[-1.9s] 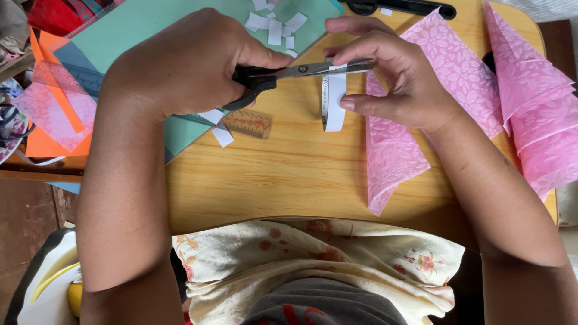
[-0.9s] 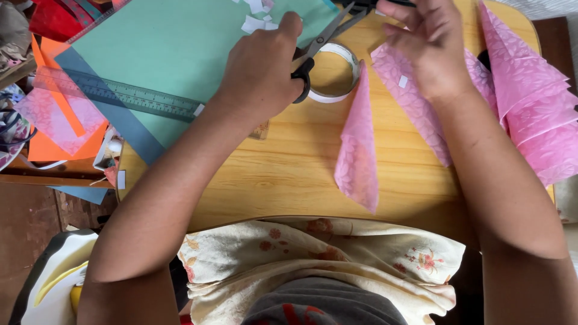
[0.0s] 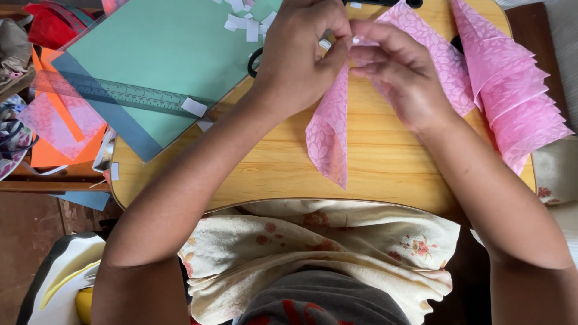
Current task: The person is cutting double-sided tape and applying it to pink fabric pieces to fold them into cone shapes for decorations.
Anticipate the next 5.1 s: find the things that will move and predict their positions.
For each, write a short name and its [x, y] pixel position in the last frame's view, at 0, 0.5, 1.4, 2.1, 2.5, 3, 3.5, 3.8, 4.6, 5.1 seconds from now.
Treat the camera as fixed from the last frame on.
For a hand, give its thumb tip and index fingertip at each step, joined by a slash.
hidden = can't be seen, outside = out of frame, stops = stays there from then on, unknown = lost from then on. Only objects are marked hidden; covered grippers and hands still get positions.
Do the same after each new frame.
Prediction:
pink fabric cone: [330, 131] [381, 140] [408, 110] [418, 112] [415, 112] [411, 112] [407, 115] [404, 116] [396, 115] [401, 120]
small piece of white tape: [356, 40] [338, 11] outside outside [392, 28] [386, 39] hidden hidden [384, 34] [386, 39]
left hand: [339, 38]/[340, 42] [333, 24]/[329, 21] [390, 31]/outside [382, 22]/outside [380, 19]/[379, 24] [374, 29]/[372, 40] [381, 32]/[380, 34] [382, 30]/[378, 34] [375, 39]/outside [378, 27]/outside
right hand: [363, 74]/[353, 29] [362, 101]/[365, 74] [400, 73]/[405, 30] [398, 74]/[402, 33] [398, 75]/[401, 33] [391, 78]/[395, 37] [389, 83]/[396, 39] [388, 84]/[398, 36] [386, 91]/[393, 32] [389, 88]/[389, 41]

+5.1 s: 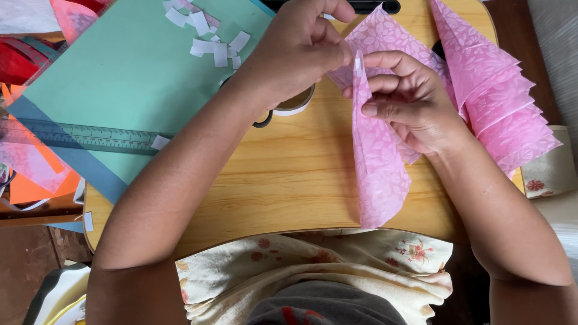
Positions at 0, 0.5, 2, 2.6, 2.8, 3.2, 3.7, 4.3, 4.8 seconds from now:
pink fabric cone: [377, 153] [374, 154] [395, 162] [385, 144] [385, 146] [385, 154] [389, 157] [388, 156] [395, 152]
small piece of white tape: [358, 62] [360, 72] hidden [357, 53] [354, 56] [361, 62] [370, 70] hidden hidden
left hand: [346, 54]/[351, 22] [349, 68]/[358, 31] [363, 62]/[363, 39] [348, 32]/[342, 16] [345, 53]/[346, 17] [358, 65]/[371, 29] [359, 59]/[361, 64] [362, 71]/[347, 78] [360, 69]/[347, 79]
right hand: [365, 114]/[361, 63] [374, 83]/[368, 95] [365, 80]/[359, 91] [370, 80]/[367, 65] [368, 83]/[364, 66] [357, 85]/[364, 81] [373, 80]/[375, 80] [374, 78]/[369, 79] [369, 81]/[365, 85]

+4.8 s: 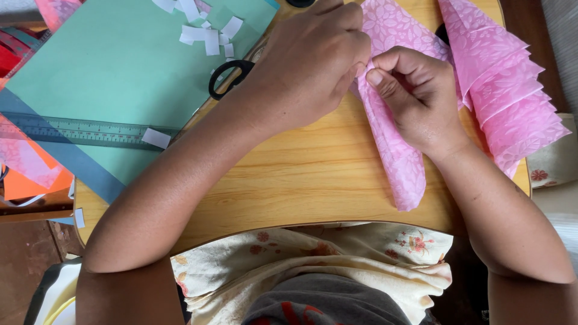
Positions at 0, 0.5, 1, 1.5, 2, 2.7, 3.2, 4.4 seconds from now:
pink fabric cone: [395, 144] [396, 144] [396, 146] [390, 143] [384, 148] [385, 152] [384, 151] [392, 152]
right hand: [368, 70]/[363, 74] [363, 75]/[361, 81] [363, 79]/[359, 81] [368, 72]/[366, 72] [358, 83]/[354, 80] [356, 90]/[347, 84] [362, 71]/[333, 98] [363, 70]/[336, 96]

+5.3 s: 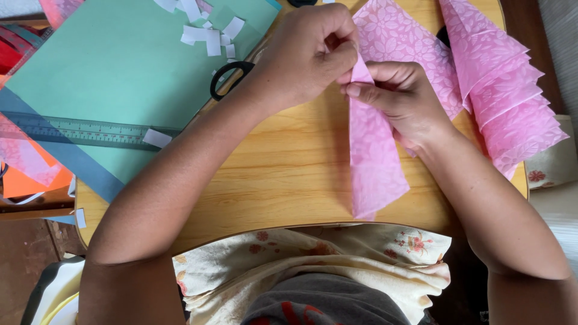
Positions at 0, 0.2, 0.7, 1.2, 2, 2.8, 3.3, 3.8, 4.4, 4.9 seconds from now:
pink fabric cone: [373, 146] [389, 149] [396, 153] [397, 153] [376, 132] [378, 131] [380, 128] [386, 146] [390, 149] [395, 147]
left hand: [344, 55]/[347, 60] [342, 44]/[345, 53] [346, 46]/[342, 55] [335, 33]/[331, 45] [347, 33]/[345, 56] [358, 29]/[358, 44] [363, 29]/outside [367, 45]/[375, 48] [370, 46]/[363, 63] [364, 40]/[356, 52]
right hand: [348, 93]/[343, 76] [351, 97]/[375, 57] [354, 105]/[351, 67] [356, 100]/[353, 47] [377, 59]/[338, 86] [384, 48]/[352, 73] [380, 51]/[349, 73] [380, 58]/[344, 83] [375, 55]/[353, 83] [368, 55]/[363, 93]

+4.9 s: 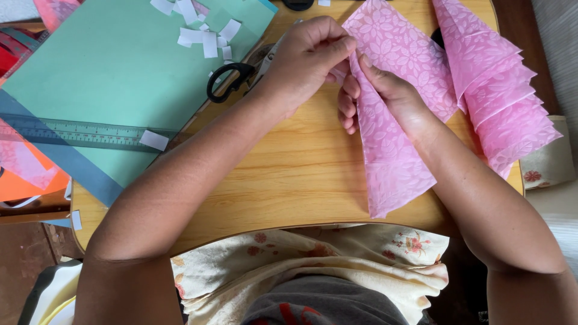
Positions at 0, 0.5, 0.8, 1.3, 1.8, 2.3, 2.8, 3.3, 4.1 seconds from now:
pink fabric cone: [388, 146] [385, 134] [373, 129] [372, 133] [362, 137] [361, 145] [361, 139] [370, 117] [359, 88]
left hand: [357, 41]/[349, 53] [342, 28]/[340, 42] [332, 15]/[328, 31] [354, 34]/[344, 50] [348, 30]/[342, 51] [351, 36]/[341, 54] [344, 30]/[337, 45] [342, 28]/[339, 24] outside/[303, 7]
right hand: [362, 56]/[357, 94] [379, 50]/[331, 88] [361, 68]/[346, 74] [365, 65]/[329, 71] [343, 89]/[324, 76] [348, 84]/[321, 79] [344, 104]/[323, 94] [366, 58]/[333, 76] [385, 47]/[327, 70]

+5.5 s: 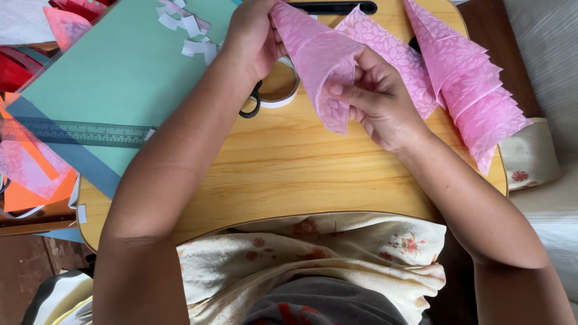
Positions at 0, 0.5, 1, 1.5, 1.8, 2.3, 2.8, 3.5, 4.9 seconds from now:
pink fabric cone: [321, 65] [375, 40] [374, 35] [371, 38] [372, 36] [376, 40] [375, 43] [376, 47] [443, 44]
stack of pink fabric cones: [467, 87] [467, 87] [467, 87] [467, 90] [492, 105] [495, 151] [453, 121] [431, 106] [463, 104]
left hand: outside/[275, 1] outside outside outside outside outside outside outside outside
right hand: [330, 91]/[329, 58] [404, 70]/[422, 10] [569, 141]/outside [476, 110]/[482, 81] [516, 125]/[520, 110] [533, 169]/[532, 140] [480, 131]/[481, 99] [433, 104]/[440, 73] [546, 110]/[547, 68]

